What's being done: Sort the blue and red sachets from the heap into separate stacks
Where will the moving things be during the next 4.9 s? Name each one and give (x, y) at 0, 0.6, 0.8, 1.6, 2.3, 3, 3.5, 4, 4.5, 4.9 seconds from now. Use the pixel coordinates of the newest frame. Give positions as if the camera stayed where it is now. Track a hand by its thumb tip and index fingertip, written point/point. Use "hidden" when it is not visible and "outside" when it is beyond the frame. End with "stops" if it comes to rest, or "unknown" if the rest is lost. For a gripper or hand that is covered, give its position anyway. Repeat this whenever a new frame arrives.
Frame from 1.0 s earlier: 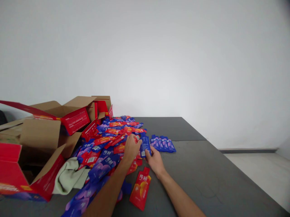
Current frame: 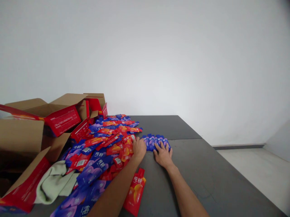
blue sachet: (94, 171) (94, 171) (94, 171) (94, 171) (108, 153) (141, 155) (160, 143) (164, 142) (162, 142) (163, 144)
left hand: (145, 142)/(145, 141) (140, 148)/(140, 145) (132, 150)/(132, 147) (112, 164)/(113, 155) (110, 156)/(107, 142) (140, 145)/(137, 144) (159, 147)/(159, 143) (165, 149)/(166, 144) (161, 149)/(163, 143) (161, 150)/(162, 142)
right hand: (155, 150)/(155, 143) (147, 153)/(144, 146) (137, 159)/(133, 151) (122, 167)/(119, 162) (103, 171)/(105, 160) (144, 150)/(145, 151) (168, 147)/(166, 140) (169, 152)/(165, 143) stops

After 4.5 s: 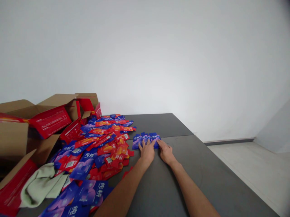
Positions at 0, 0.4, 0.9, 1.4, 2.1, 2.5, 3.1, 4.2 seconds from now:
blue sachet: (83, 165) (83, 165) (83, 165) (83, 164) (82, 163) (83, 165) (106, 152) (125, 155)
left hand: (152, 147)/(155, 141) (153, 147)/(154, 140) (133, 153)/(132, 143) (91, 161)/(91, 157) (80, 162)/(82, 162) (82, 161)/(79, 162) (107, 162)/(105, 153) (122, 146)/(126, 152)
right hand: (162, 149)/(156, 140) (161, 148)/(156, 139) (138, 151)/(136, 142) (104, 164)/(103, 156) (92, 172)/(90, 161) (91, 163)/(88, 165) (108, 159)/(111, 162) (132, 147)/(130, 152)

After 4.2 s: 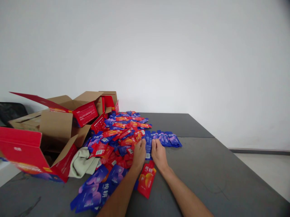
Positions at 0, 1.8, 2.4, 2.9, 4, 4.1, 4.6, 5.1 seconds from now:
blue sachet: (148, 148) (156, 150) (165, 138) (168, 137) stops
left hand: (145, 139)/(147, 145) (160, 159)/(158, 154) (163, 142)/(160, 135) (167, 140)/(170, 140) (166, 142)/(166, 140) (164, 142)/(165, 140) (147, 145)/(148, 143) (125, 145)/(125, 141)

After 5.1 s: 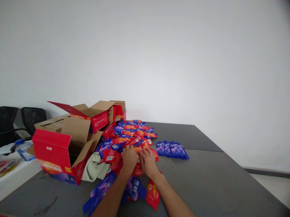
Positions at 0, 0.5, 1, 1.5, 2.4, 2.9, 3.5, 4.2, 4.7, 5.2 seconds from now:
blue sachet: (133, 155) (134, 151) (136, 147) (145, 151) (145, 148) (144, 154) (145, 165) (144, 162) (149, 155) (157, 148)
left hand: (134, 152)/(133, 148) (131, 155)/(130, 147) (131, 146)/(128, 140) (141, 151)/(140, 149) (146, 155)/(144, 156) (145, 151)/(145, 152) (143, 150)/(142, 156) (142, 150)/(142, 155) (150, 156)/(147, 154) (155, 149)/(155, 148)
right hand: (142, 157)/(139, 152) (142, 159)/(138, 153) (141, 158)/(140, 150) (150, 148)/(149, 149) (146, 151)/(151, 158) (147, 150)/(149, 157) (147, 151)/(149, 158) (148, 151)/(151, 158) (152, 149)/(154, 152) (162, 156)/(161, 148)

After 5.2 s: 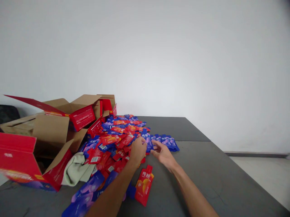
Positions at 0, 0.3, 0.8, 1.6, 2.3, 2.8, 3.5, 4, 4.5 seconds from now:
blue sachet: (147, 142) (147, 144) (158, 139) stops
blue sachet: (112, 180) (112, 180) (112, 180) (112, 180) (112, 180) (112, 180) (131, 166) (145, 143) (147, 143)
left hand: (144, 144)/(145, 143) (147, 148)/(148, 143) (160, 146)/(161, 139) (161, 150)/(160, 141) (144, 152)/(144, 143) (123, 155)/(125, 149) (134, 154)/(133, 159) (143, 142)/(142, 146) (149, 152)/(146, 149)
right hand: (151, 151)/(151, 142) (153, 153)/(151, 145) (166, 147)/(163, 141) (167, 149)/(165, 142) (155, 153)/(151, 149) (129, 172)/(130, 176) (139, 153)/(141, 150) (148, 145)/(149, 148) (150, 144)/(152, 149)

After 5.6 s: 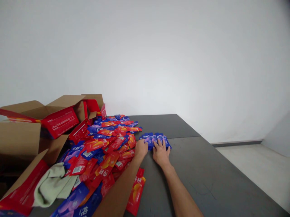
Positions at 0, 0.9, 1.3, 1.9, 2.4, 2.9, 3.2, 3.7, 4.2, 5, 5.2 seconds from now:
blue sachet: (74, 200) (74, 200) (74, 200) (74, 200) (82, 188) (89, 178) (102, 166) (121, 155) (129, 153) (158, 139) (162, 139)
left hand: (146, 143)/(147, 141) (148, 148)/(148, 140) (142, 150)/(142, 140) (106, 164)/(108, 156) (76, 186)/(82, 178) (81, 174)/(85, 170) (94, 169)/(98, 167) (108, 158)/(111, 154) (118, 146)/(116, 146) unknown
right hand: (155, 148)/(153, 141) (153, 148)/(153, 141) (147, 149)/(146, 142) (115, 167)/(113, 164) (78, 197)/(87, 189) (87, 182)/(88, 184) (107, 164)/(108, 164) (126, 156)/(129, 159) (136, 160)/(136, 159) (162, 147)/(162, 139) (166, 146)/(166, 139)

